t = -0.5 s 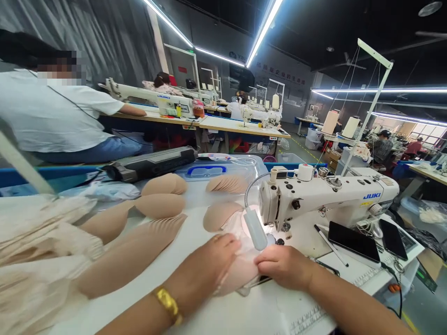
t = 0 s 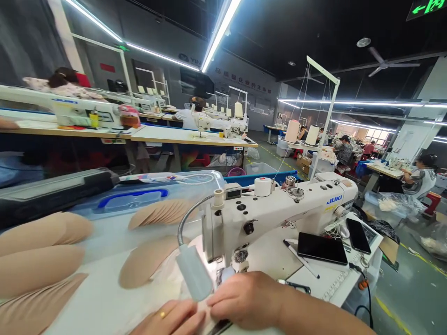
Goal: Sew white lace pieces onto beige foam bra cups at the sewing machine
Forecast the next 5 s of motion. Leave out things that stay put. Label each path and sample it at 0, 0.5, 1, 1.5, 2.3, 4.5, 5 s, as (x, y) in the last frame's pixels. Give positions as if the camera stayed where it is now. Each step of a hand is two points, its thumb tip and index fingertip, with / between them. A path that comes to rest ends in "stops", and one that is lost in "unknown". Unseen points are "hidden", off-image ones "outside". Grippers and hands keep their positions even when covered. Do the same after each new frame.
beige foam bra cup: (187, 312) (199, 311) (183, 330) outside (190, 321) (172, 316) outside
white lace piece: (180, 298) (194, 300) (182, 318) (175, 324) (187, 309) (172, 326) outside
right hand: (219, 310)/(217, 320) (235, 307)/(221, 319) (239, 309)/(221, 330) (241, 309)/(225, 329) (238, 310)/(225, 328) (234, 298)/(225, 308) outside

